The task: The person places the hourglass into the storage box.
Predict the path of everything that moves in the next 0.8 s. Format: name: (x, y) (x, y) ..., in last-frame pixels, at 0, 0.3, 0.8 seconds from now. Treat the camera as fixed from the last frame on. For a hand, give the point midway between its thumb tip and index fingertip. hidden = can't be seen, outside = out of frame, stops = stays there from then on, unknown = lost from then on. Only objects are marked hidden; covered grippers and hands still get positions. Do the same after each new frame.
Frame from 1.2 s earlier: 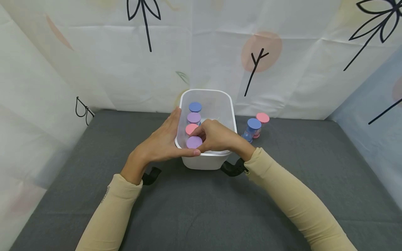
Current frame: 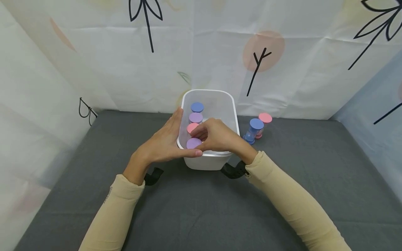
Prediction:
right hand: (190, 144) (197, 138) (215, 134)

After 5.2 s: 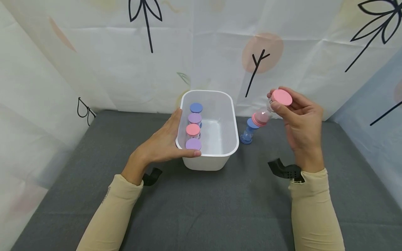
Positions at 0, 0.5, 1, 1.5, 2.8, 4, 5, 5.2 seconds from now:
pink hourglass: (270, 109) (260, 114) (231, 112) (221, 116) (216, 120) (209, 124) stops
right hand: (277, 96) (262, 100) (227, 101) (213, 109) (207, 115) (205, 118) (205, 111) (207, 108)

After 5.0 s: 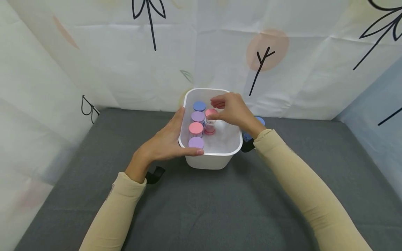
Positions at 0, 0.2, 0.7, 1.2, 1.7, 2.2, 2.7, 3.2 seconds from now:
right hand: (208, 109) (210, 107) (239, 109) (258, 110) (256, 119) (254, 123) (259, 117) unknown

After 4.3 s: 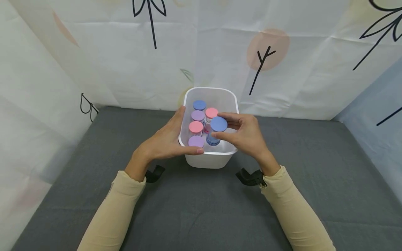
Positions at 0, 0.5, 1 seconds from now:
blue hourglass: (216, 132) (214, 137) (210, 138)
right hand: (214, 126) (209, 131) (206, 137)

